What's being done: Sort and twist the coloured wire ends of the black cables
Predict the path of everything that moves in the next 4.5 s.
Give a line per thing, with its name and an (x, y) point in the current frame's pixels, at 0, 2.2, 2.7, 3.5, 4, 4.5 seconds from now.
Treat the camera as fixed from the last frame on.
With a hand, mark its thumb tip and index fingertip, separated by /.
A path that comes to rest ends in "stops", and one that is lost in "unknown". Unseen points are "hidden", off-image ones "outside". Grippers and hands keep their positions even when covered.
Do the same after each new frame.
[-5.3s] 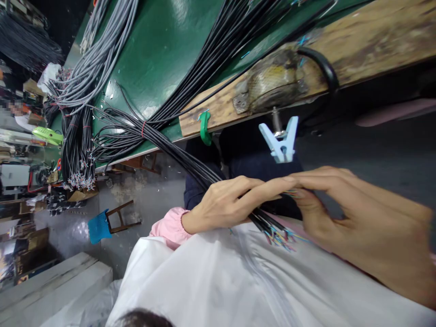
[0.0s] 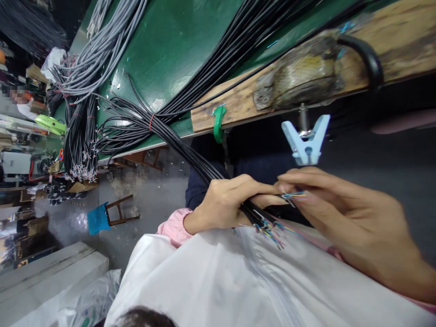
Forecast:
left hand: (286, 209)/(276, 192) (325, 189)/(319, 178) (269, 211)/(271, 204) (268, 196)/(268, 184) (285, 197)/(271, 187) (280, 203)/(282, 189)
right hand: (282, 190)/(270, 191) (367, 94)/(280, 153) (300, 186)/(297, 198) (293, 182)/(288, 191) (292, 179)/(291, 191) (273, 182)/(271, 189)

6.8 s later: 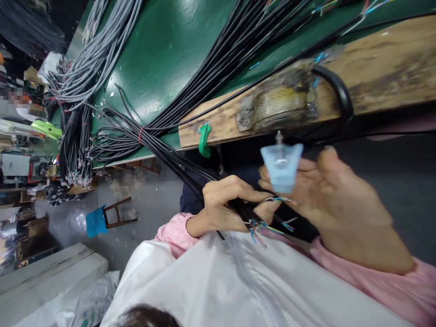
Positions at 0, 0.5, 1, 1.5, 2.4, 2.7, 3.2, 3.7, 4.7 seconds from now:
left hand: (297, 215)/(270, 201) (252, 215)/(257, 204) (263, 221)/(252, 207) (265, 224)/(266, 195) (248, 217)/(253, 210) (261, 215)/(257, 207) (292, 221)/(255, 209) (300, 226)/(260, 207) (265, 216)/(245, 202)
right hand: (318, 149)/(271, 174) (238, 218)/(240, 221) (252, 209)/(259, 211) (250, 208)/(257, 214) (252, 200)/(252, 204) (262, 203)/(264, 210) (305, 152)/(254, 169) (312, 145)/(262, 173) (248, 195)/(251, 204)

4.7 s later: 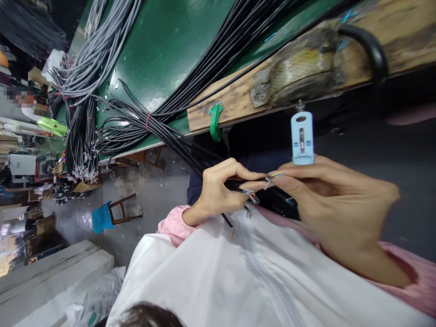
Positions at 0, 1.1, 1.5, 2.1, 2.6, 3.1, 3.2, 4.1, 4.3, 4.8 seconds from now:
left hand: (285, 192)/(260, 183) (267, 191)/(273, 192) (288, 194)/(271, 193) (339, 181)/(277, 182) (336, 180)/(278, 186) (280, 184)/(260, 170) (279, 186)/(259, 169) (291, 180)/(278, 189) (305, 189)/(291, 179) (281, 183)/(282, 195)
right hand: (265, 171)/(269, 180) (275, 175)/(272, 185) (303, 166)/(301, 176) (312, 111)/(270, 142) (342, 110)/(285, 150) (264, 191)/(262, 193) (262, 188)/(260, 189) (287, 167)/(286, 174) (288, 170)/(287, 175) (287, 173)/(287, 180)

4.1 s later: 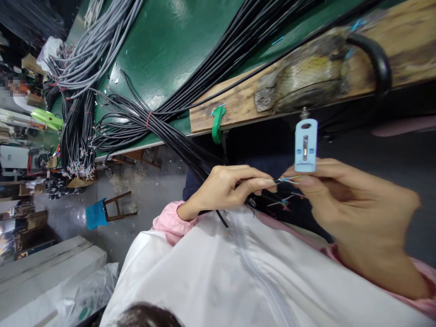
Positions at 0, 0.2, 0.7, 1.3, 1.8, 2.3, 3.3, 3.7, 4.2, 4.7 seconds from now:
left hand: (289, 186)/(275, 194) (302, 195)/(288, 184) (280, 189)/(279, 200) (273, 191)/(279, 182) (261, 200)/(271, 217) (288, 216)/(267, 202) (299, 218)/(263, 199) (324, 198)/(277, 184) (345, 193)/(289, 184) (301, 212)/(285, 194)
right hand: (286, 173)/(284, 180) (288, 176)/(285, 180) (286, 179)/(285, 186) (275, 188)/(273, 194) (281, 189)/(275, 202) (274, 191)/(274, 201) (325, 153)/(302, 167) (314, 114)/(278, 145) (350, 105)/(280, 154) (299, 158)/(286, 172)

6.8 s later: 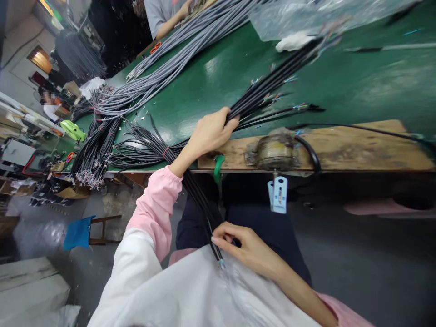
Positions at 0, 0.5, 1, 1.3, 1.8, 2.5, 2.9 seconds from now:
bunch of black cables: (201, 202) (183, 179) (188, 180) (192, 181) stops
bunch of black cables: (235, 112) (219, 169) (196, 189) (199, 190) (203, 196) stops
left hand: (232, 121)/(229, 123) (320, 208)/(330, 211) (228, 210)/(229, 211) (238, 217)/(237, 221) (265, 229)/(255, 224) (264, 224)/(255, 224) (266, 227)/(252, 220)

